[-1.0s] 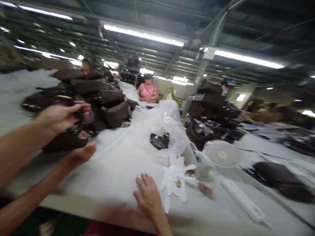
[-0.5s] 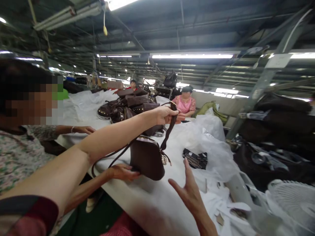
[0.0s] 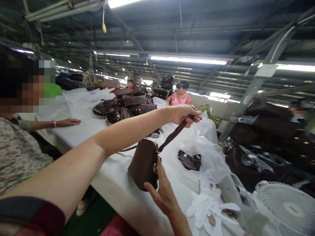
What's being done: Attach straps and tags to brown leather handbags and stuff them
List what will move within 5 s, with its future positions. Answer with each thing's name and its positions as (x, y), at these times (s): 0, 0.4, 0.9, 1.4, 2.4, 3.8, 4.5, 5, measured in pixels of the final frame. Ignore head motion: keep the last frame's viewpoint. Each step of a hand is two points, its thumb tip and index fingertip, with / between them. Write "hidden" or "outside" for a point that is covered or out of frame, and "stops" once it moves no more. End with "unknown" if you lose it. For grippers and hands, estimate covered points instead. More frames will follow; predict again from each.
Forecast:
small brown leather handbag with strap and gold charm: (144, 164) (151, 171) (161, 172) (147, 165) (149, 169) (145, 179) (150, 196) (153, 195)
left hand: (204, 116)/(203, 118) (224, 111)/(220, 119) (181, 96)/(176, 101) (161, 107)/(156, 110) (132, 92)/(137, 95) (133, 150)/(133, 149) (129, 181)/(127, 181) (134, 173)/(130, 176)
right hand: (149, 182)/(160, 159) (169, 168)/(177, 158) (169, 161)/(167, 153) (143, 140)/(150, 129) (141, 147)/(142, 148) (134, 157)/(131, 162) (131, 183)/(135, 185) (135, 180)/(136, 183)

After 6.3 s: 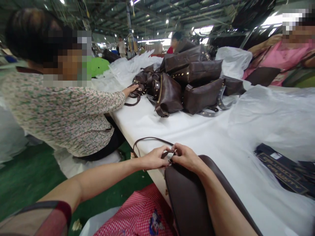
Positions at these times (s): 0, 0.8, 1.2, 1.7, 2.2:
small brown leather handbag with strap and gold charm: (198, 199) (195, 191) (199, 185) (210, 189) (200, 193)
left hand: (167, 164)/(173, 154) (132, 151)/(136, 151) (123, 140)/(129, 139) (127, 132)/(131, 132) unknown
right hand: (173, 157)/(171, 155) (164, 163)/(165, 161) (175, 158)/(175, 159) (187, 149)/(186, 152) (231, 50)/(232, 43)

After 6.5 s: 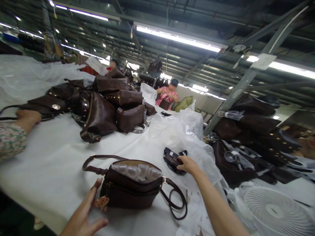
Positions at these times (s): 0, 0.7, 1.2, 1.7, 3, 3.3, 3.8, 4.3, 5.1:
small brown leather handbag with strap and gold charm: (133, 185) (133, 185) (133, 185) (134, 187) (137, 185) (137, 185) (133, 189) (132, 191) (130, 192)
black hang tag with white label: (179, 165) outside (151, 214) (104, 197) hidden hidden hidden hidden hidden
left hand: (102, 211)/(101, 183) outside outside (86, 202)/(94, 204) (104, 177)/(110, 176) (105, 176)/(107, 180) (85, 184)/(89, 184) (92, 181)/(92, 177) (90, 176)/(89, 180)
right hand: (180, 168)/(178, 161) outside/(216, 223) outside (82, 213)/(97, 216) (108, 165)/(113, 168) (111, 164)/(107, 166) (99, 176)/(98, 177) (99, 173)/(102, 177) (99, 172)/(103, 176)

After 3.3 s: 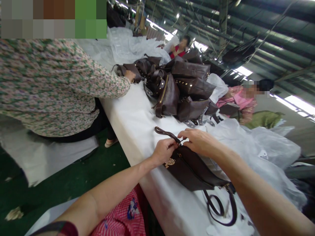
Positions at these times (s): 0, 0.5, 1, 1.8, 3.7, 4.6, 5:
left hand: (176, 146)/(178, 150) (163, 143)/(167, 145) (172, 145)/(170, 142) (170, 141)/(168, 143) (176, 138)/(170, 138) (176, 140)/(172, 144) (174, 139)/(172, 142)
right hand: (186, 141)/(180, 141) (174, 144)/(171, 144) (173, 142)/(172, 145) (174, 141)/(174, 145) (180, 137)/(177, 138) (177, 138)/(175, 140) (178, 138)/(176, 141)

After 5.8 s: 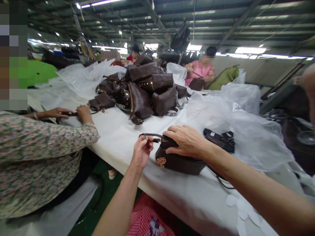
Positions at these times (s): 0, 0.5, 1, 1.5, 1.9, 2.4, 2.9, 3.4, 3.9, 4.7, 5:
small brown leather handbag with strap and gold charm: (181, 156) (198, 158) (198, 158) (198, 158) (198, 158) (198, 158) (202, 161) (205, 172) (282, 229) (220, 183) (231, 192)
black hang tag with white label: hidden (171, 131) (154, 128) (157, 136) (156, 143) (155, 145) (122, 143) (167, 192) (167, 203) (157, 187) (161, 189)
left hand: (149, 140)/(147, 140) (151, 143)/(151, 143) (153, 135)/(152, 132) (149, 135)/(148, 133) (152, 136)/(151, 138) (154, 134)/(154, 135) (121, 136)/(123, 133) (152, 145)/(156, 148) (190, 134)/(198, 129) (176, 138)/(178, 140) (197, 141)/(199, 133)
right hand: (166, 148)/(165, 136) (174, 132)/(174, 132) (155, 127)/(156, 130) (159, 131)/(157, 132) (155, 134)/(154, 136) (155, 140)/(159, 138) (178, 150)/(175, 144) (177, 158)/(175, 150) (198, 135)/(203, 118) (280, 115)/(261, 118) (272, 118)/(252, 119)

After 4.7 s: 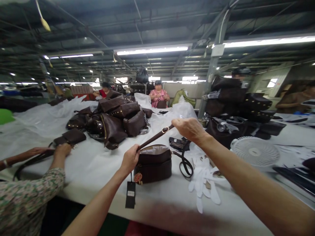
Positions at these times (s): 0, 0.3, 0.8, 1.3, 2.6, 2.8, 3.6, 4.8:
small brown leather handbag with strap and gold charm: (153, 165) (153, 166) (152, 166) (151, 165) (153, 164) (153, 163) (152, 164) (163, 160)
black hang tag with white label: (130, 195) (130, 191) (128, 196) (127, 188) (128, 187) (129, 186) (128, 192) (139, 189)
left hand: (140, 150)/(141, 151) (150, 148)/(150, 142) (131, 123)/(132, 127) (117, 122)/(121, 124) (151, 128)/(148, 132) (158, 133)/(153, 136) (149, 131)/(144, 135) (152, 133)/(147, 137)
right hand: (176, 123)/(175, 126) (173, 125)/(170, 127) (193, 139)/(193, 145) (178, 155)/(180, 160) (155, 141)/(155, 143) (157, 130)/(158, 121) (147, 157)/(148, 156) (182, 141)/(181, 142)

